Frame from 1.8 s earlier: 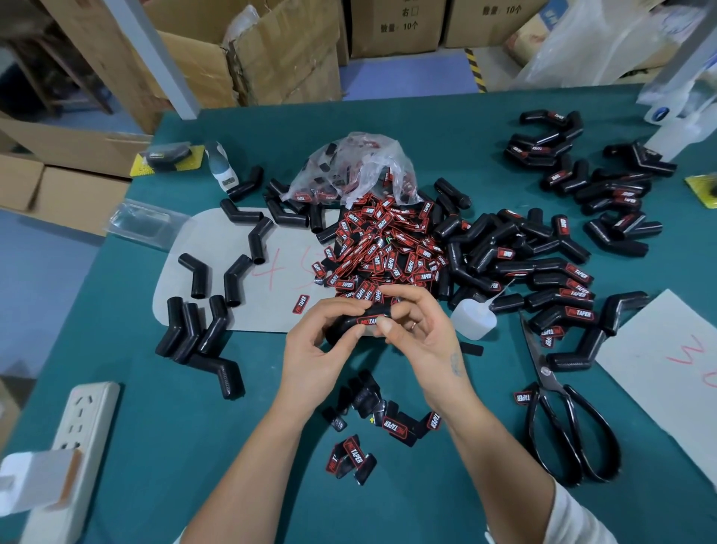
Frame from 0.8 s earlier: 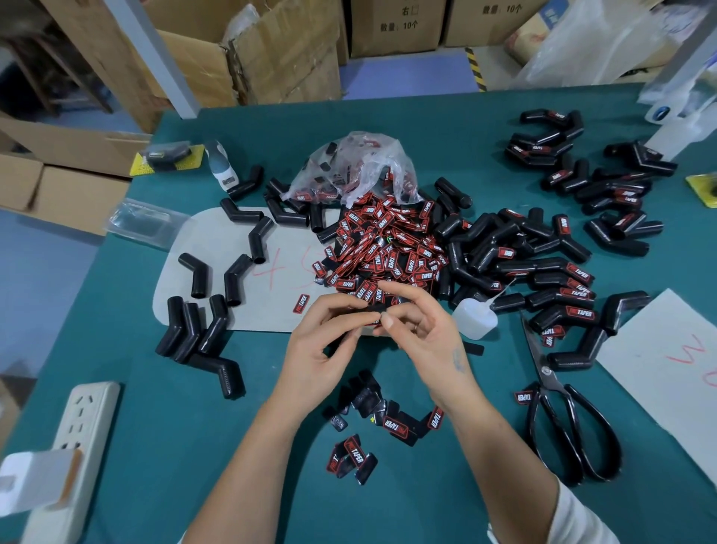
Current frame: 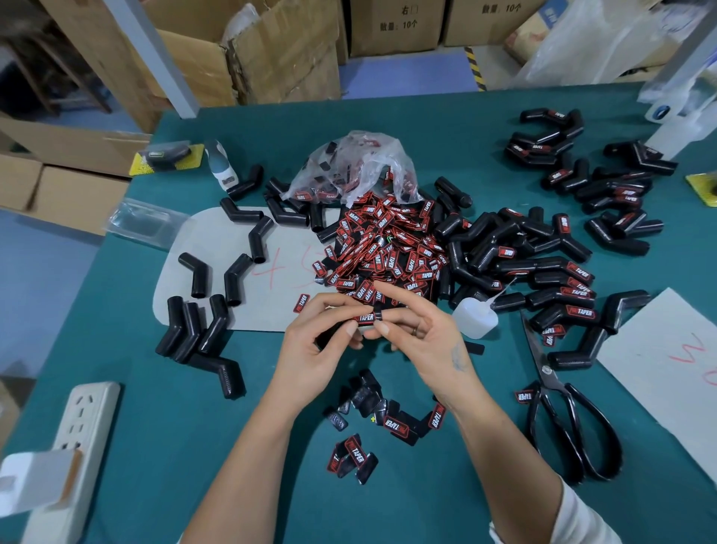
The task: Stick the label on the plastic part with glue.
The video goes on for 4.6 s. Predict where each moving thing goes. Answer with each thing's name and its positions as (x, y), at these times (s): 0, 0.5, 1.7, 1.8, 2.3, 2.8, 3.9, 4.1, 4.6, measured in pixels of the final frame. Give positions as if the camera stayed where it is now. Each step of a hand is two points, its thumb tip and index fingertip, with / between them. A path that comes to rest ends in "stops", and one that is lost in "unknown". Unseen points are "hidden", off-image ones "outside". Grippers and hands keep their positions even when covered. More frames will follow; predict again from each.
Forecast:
left hand: (352, 319)/(368, 306) (351, 321)/(369, 310) (353, 324)/(368, 306) (351, 323)/(366, 304) (363, 329)/(353, 277) (363, 327)/(352, 280) (359, 317)/(368, 302) (352, 315)/(364, 301) (356, 320)/(362, 304)
right hand: (377, 324)/(378, 285) (377, 326)/(376, 289) (377, 323)/(380, 282) (378, 323)/(379, 284) (368, 324)/(380, 275) (374, 321)/(381, 278) (383, 312)/(388, 275) (387, 309)/(386, 276) (380, 314)/(384, 273)

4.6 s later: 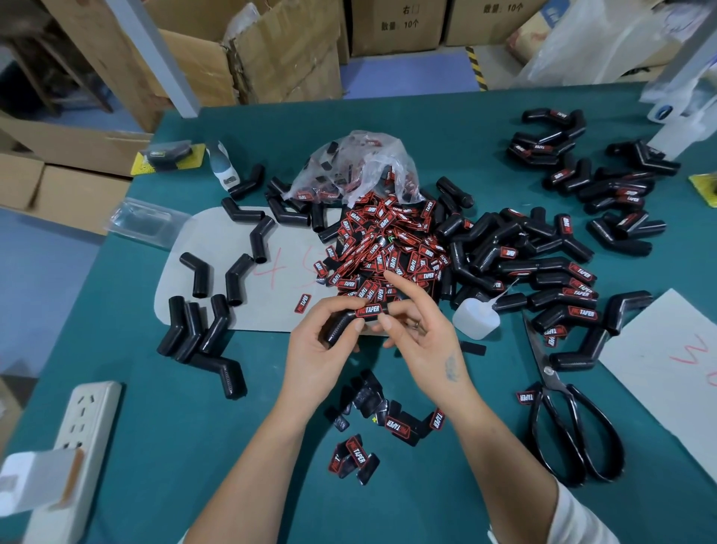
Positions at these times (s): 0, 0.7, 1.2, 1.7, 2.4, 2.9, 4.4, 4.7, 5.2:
black angled plastic part: (347, 317) (346, 319) (356, 322) (358, 322) (355, 321) (349, 315) (359, 343) (360, 342) (371, 354)
red and black label: (369, 310) (366, 315) (376, 321) (379, 321) (372, 323) (365, 312) hidden hidden hidden
left hand: (358, 320)/(363, 305) (358, 323)/(362, 311) (366, 328)/(355, 284) (367, 328)/(358, 286) (356, 322)/(354, 293) (346, 310)/(360, 303) (364, 318)/(369, 312) (362, 319)/(367, 318) (367, 325)/(368, 314)
right hand: (382, 314)/(386, 273) (380, 320)/(387, 275) (369, 325)/(383, 277) (369, 326)/(381, 279) (382, 317)/(387, 275) (390, 315)/(387, 271) (386, 323)/(383, 281) stops

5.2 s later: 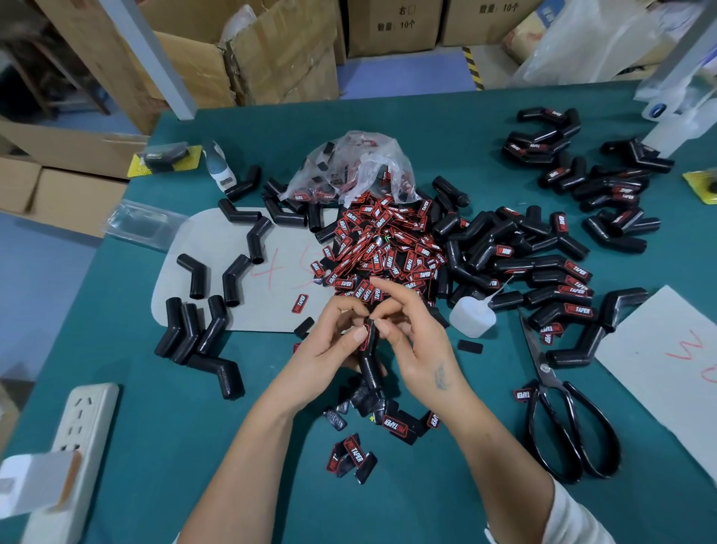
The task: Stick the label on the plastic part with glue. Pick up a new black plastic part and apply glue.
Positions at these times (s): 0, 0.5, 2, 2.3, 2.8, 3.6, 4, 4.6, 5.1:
black angled plastic part: (367, 353) (379, 322) (381, 322) (382, 320) (382, 321) (375, 314) stops
white glue bottle with needle tip: (473, 317) (473, 317) (473, 317) (473, 317) (463, 300) (479, 305) (471, 309) stops
left hand: (363, 324)/(364, 314) (357, 314)/(363, 315) (359, 313)/(365, 318) (357, 314)/(363, 317) (356, 312)/(360, 316) (346, 312)/(352, 315) stops
right hand: (381, 320)/(374, 281) (373, 330)/(370, 303) (378, 332)/(371, 307) (396, 333)/(392, 308) (454, 307)/(456, 287) (457, 312)/(480, 293) (455, 316)/(469, 296) (451, 315)/(468, 297) (461, 316)/(470, 294)

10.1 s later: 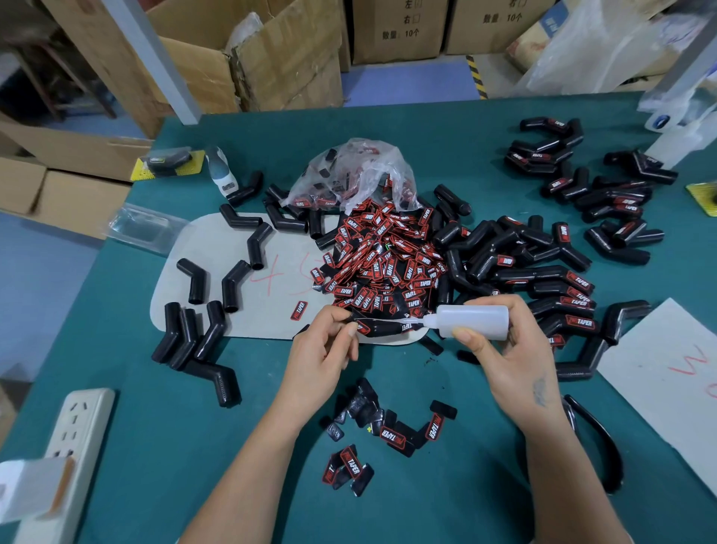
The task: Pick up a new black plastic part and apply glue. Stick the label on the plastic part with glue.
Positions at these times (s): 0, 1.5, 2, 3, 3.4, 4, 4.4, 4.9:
white glue bottle with needle tip: (473, 322) (464, 343) (478, 327) stops
right hand: (454, 327)/(470, 309) (458, 351)/(460, 324) (473, 331)/(485, 315) (371, 328)/(365, 311) (370, 332)/(367, 317) stops

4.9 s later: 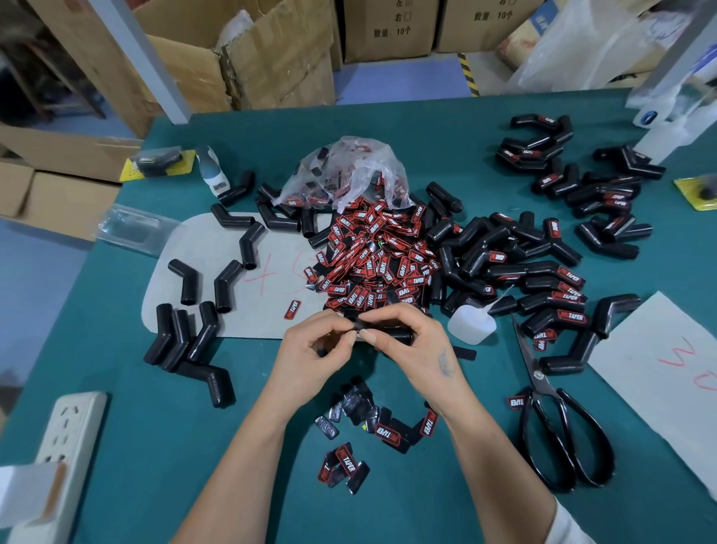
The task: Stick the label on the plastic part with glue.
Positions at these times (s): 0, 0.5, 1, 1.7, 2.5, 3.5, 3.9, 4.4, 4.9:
left hand: (353, 332)/(359, 336) (353, 332)/(358, 337) (353, 331)/(358, 337) (354, 331)/(358, 338) (352, 330)/(358, 331) (344, 321)/(345, 332) stops

